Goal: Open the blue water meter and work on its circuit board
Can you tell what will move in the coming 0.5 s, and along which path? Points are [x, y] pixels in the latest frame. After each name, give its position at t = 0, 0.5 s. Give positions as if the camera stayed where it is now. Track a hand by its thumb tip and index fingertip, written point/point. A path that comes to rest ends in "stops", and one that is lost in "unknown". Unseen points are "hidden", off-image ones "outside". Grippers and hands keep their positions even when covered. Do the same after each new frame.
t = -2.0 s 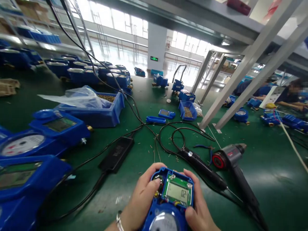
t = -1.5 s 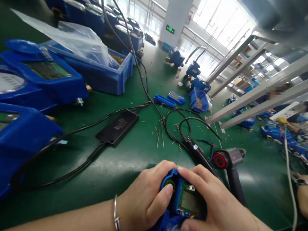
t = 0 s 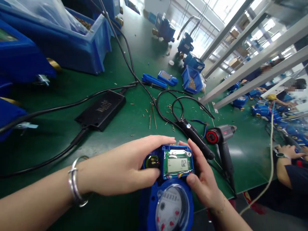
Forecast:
blue water meter with exposed circuit board: [168, 186] [172, 192]
left hand: [154, 170]/[178, 143] [168, 184]/[180, 147]
right hand: [188, 181]/[189, 145] [222, 143]/[224, 141]

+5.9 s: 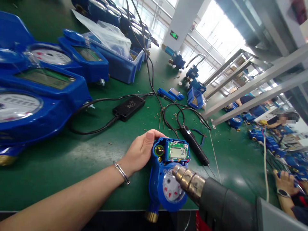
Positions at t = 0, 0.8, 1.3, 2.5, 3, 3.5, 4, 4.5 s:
blue water meter with exposed circuit board: [169, 170] [170, 170] [171, 166] [171, 158] [173, 149] [174, 145] [174, 152] [174, 152]
gray and black heat gun: hidden hidden [292, 190] [217, 144] stops
left hand: [156, 130]/[166, 141] [156, 130]/[166, 141] [156, 128]/[166, 138] [160, 164]/[171, 136] [166, 163]/[169, 134] [170, 154]/[172, 133] [165, 178]/[174, 135] [169, 174]/[172, 134]

